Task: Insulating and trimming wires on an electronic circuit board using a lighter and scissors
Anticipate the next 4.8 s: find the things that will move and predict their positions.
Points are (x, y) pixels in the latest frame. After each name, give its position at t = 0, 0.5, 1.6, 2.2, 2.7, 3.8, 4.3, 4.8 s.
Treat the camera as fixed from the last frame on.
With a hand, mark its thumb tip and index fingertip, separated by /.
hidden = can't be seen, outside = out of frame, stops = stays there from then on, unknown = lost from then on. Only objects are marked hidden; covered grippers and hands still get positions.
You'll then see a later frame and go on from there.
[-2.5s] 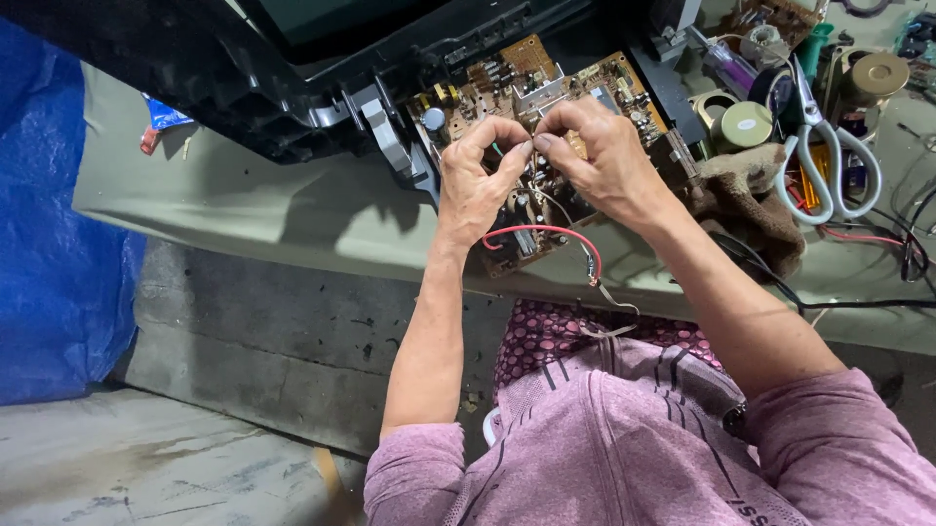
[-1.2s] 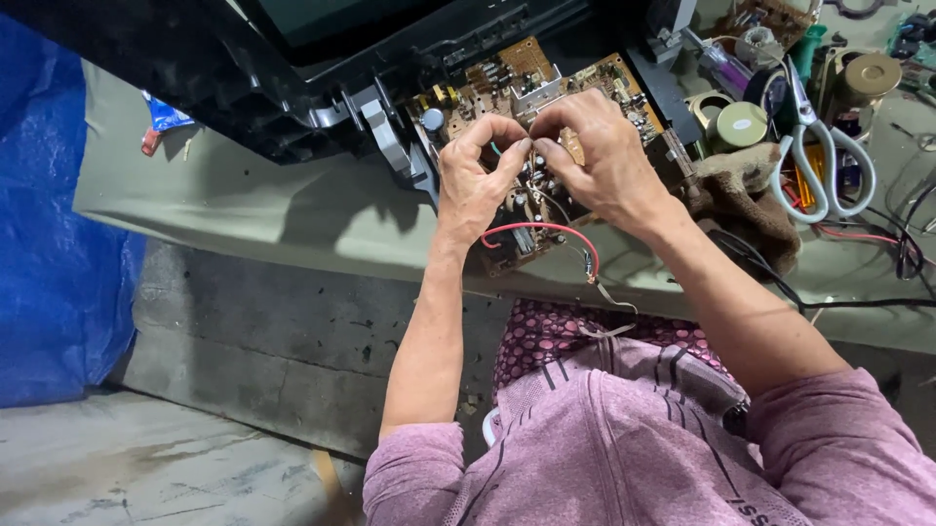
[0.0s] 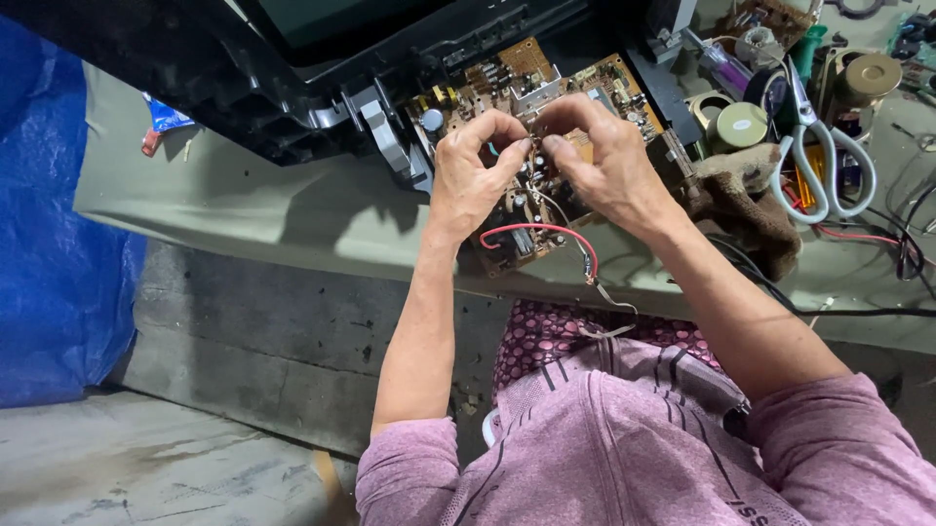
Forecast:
right hand: (547, 140)/(540, 124) (542, 138)/(542, 138) (542, 142)/(542, 135) (544, 145)/(544, 136) (546, 150)/(543, 144) stops

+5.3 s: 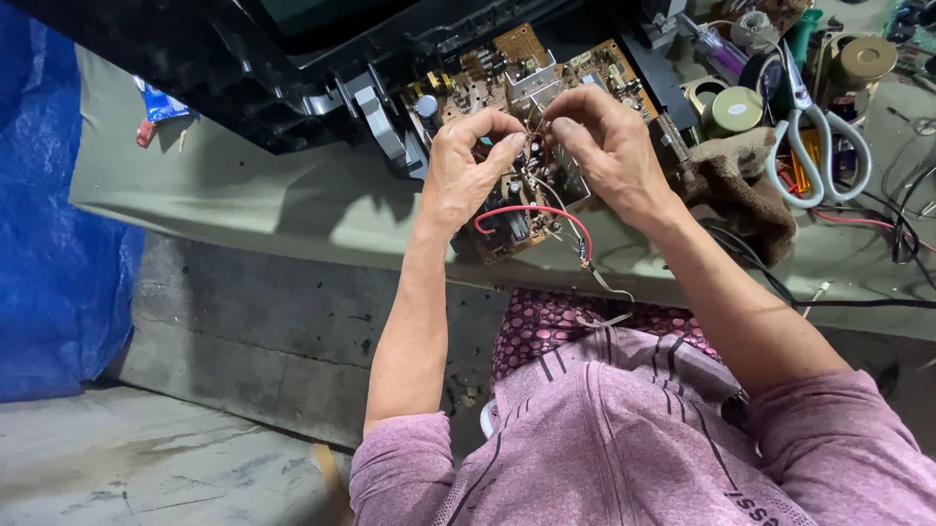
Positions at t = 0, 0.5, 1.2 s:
right hand: (557, 124)/(545, 119) (541, 138)/(538, 133) (542, 141)/(542, 135)

